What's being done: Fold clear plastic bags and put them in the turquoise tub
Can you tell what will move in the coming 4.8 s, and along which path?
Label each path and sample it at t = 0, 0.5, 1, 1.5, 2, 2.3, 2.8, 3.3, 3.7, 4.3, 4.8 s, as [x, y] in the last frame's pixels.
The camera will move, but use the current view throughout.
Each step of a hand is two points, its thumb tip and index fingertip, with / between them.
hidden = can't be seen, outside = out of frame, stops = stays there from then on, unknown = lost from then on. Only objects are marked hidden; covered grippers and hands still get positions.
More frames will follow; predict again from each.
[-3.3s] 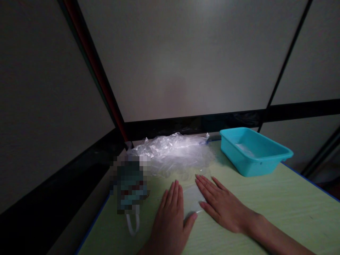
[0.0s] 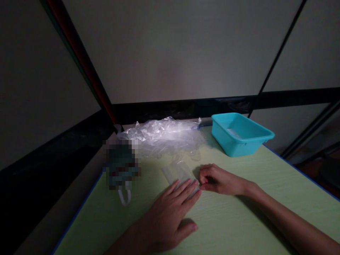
folded clear plastic bag: [181, 176] [189, 187] [185, 184] [187, 184] [189, 185] [187, 183] [186, 183] [187, 174] [187, 173] [187, 171] [182, 172]
left hand: [194, 229]/[205, 193] [181, 201]/[189, 177] [170, 180]/[172, 163] [185, 201]/[183, 174] [186, 205]/[186, 178] [181, 195]/[188, 187] [174, 186]/[182, 182] [174, 191]/[182, 180] [180, 182]/[181, 176] [180, 176]/[178, 169] [180, 176]/[177, 168]
right hand: [201, 187]/[207, 188] [201, 187]/[208, 188] [203, 188]/[208, 191] [203, 191]/[209, 194] [201, 193]/[207, 197] [205, 202]/[198, 200] [203, 195]/[199, 198] [200, 175]/[201, 178] [195, 172]/[198, 166] [193, 165]/[195, 158] [180, 193]/[181, 164]

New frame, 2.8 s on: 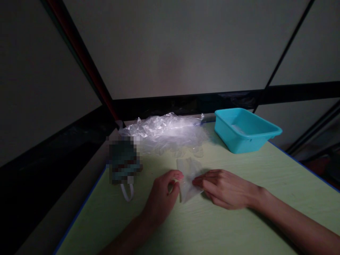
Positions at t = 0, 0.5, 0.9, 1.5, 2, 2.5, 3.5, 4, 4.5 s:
folded clear plastic bag: [188, 179] [189, 171] [189, 169] [189, 167] [184, 168] stops
left hand: [177, 183]/[184, 179] [177, 187]/[184, 176] [182, 179]/[183, 173] [182, 173]/[180, 166] [182, 173]/[179, 165] [172, 169]/[174, 163] [183, 180]/[187, 164] [185, 181]/[188, 164] [184, 183]/[187, 164]
right hand: [206, 192]/[201, 194] [203, 172]/[203, 175] [198, 169]/[201, 163] [195, 161]/[198, 155] [182, 189]/[183, 161] [183, 186]/[184, 160] [184, 191]/[184, 163] stops

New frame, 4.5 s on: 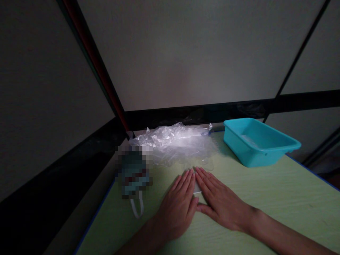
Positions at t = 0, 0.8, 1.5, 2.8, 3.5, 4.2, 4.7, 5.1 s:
right hand: [196, 209]/[194, 175] [196, 208]/[195, 174] [197, 207]/[195, 176] [196, 207]/[194, 176] [197, 207]/[194, 176] [200, 205]/[195, 174] [206, 190]/[204, 193] [206, 191]/[203, 193]

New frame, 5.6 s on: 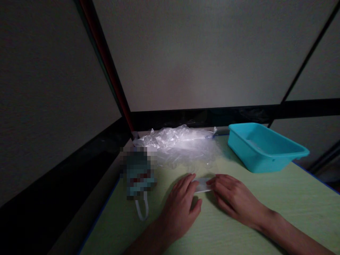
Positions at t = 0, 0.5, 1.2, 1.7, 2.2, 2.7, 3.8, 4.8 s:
folded clear plastic bag: [202, 185] [208, 193] [209, 202] [208, 207] [205, 197] [208, 198] [207, 200] [206, 197]
left hand: [197, 199]/[201, 187] [203, 190]/[200, 195] [204, 191]/[199, 195] [202, 190]/[198, 186] [200, 190]/[201, 177] [204, 196]/[206, 179] [202, 194]/[204, 182] [201, 193]/[198, 176]
right hand: [215, 194]/[210, 194] [215, 180]/[214, 185] [211, 194]/[209, 197] [209, 204]/[205, 201] [207, 195]/[204, 188] [209, 193]/[203, 184] [209, 194]/[203, 182] [208, 191]/[202, 175]

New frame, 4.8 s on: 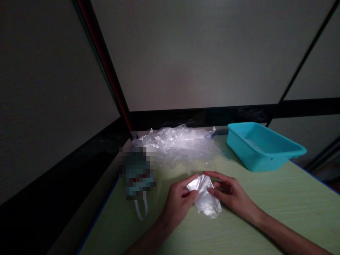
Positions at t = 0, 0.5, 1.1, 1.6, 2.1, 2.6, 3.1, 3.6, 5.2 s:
folded clear plastic bag: [205, 196] [204, 196] [206, 201] [205, 197] [207, 208] [200, 201] [211, 170] [204, 196] [266, 147]
left hand: [200, 192]/[198, 175] [201, 191]/[197, 175] [202, 189]/[205, 189] [199, 188]/[201, 186] [200, 189]/[197, 180] [191, 181]/[187, 172] [194, 179]/[210, 186] unknown
right hand: [207, 190]/[201, 174] [208, 189]/[201, 177] [207, 192]/[199, 181] [208, 188]/[207, 187] [207, 192]/[210, 198] [205, 198]/[210, 200] [225, 185]/[222, 185] [216, 196]/[209, 178] [287, 135]/[292, 123]

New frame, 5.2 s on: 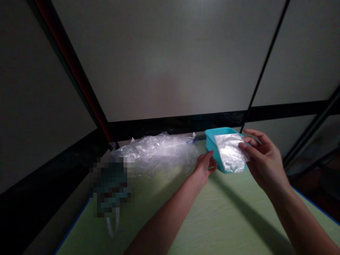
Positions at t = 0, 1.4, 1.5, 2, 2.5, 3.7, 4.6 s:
folded clear plastic bag: [231, 152] [207, 169] [205, 172] [198, 175] [202, 181] [220, 146] hidden
turquoise plastic tub: [229, 150] [226, 187] [226, 190] [224, 191] [230, 195] [226, 149] [220, 149]
left hand: [213, 150]/[215, 150] [196, 197]/[196, 194] [197, 198]/[198, 192] [194, 200]/[197, 190] [200, 205]/[203, 192] [218, 144]/[218, 144] [177, 190]/[177, 195]
right hand: [240, 143]/[245, 132] [218, 160]/[212, 156] [212, 158]/[207, 157] [205, 166]/[196, 160] [213, 173]/[203, 171] [240, 159]/[237, 156] [166, 161]/[167, 155]

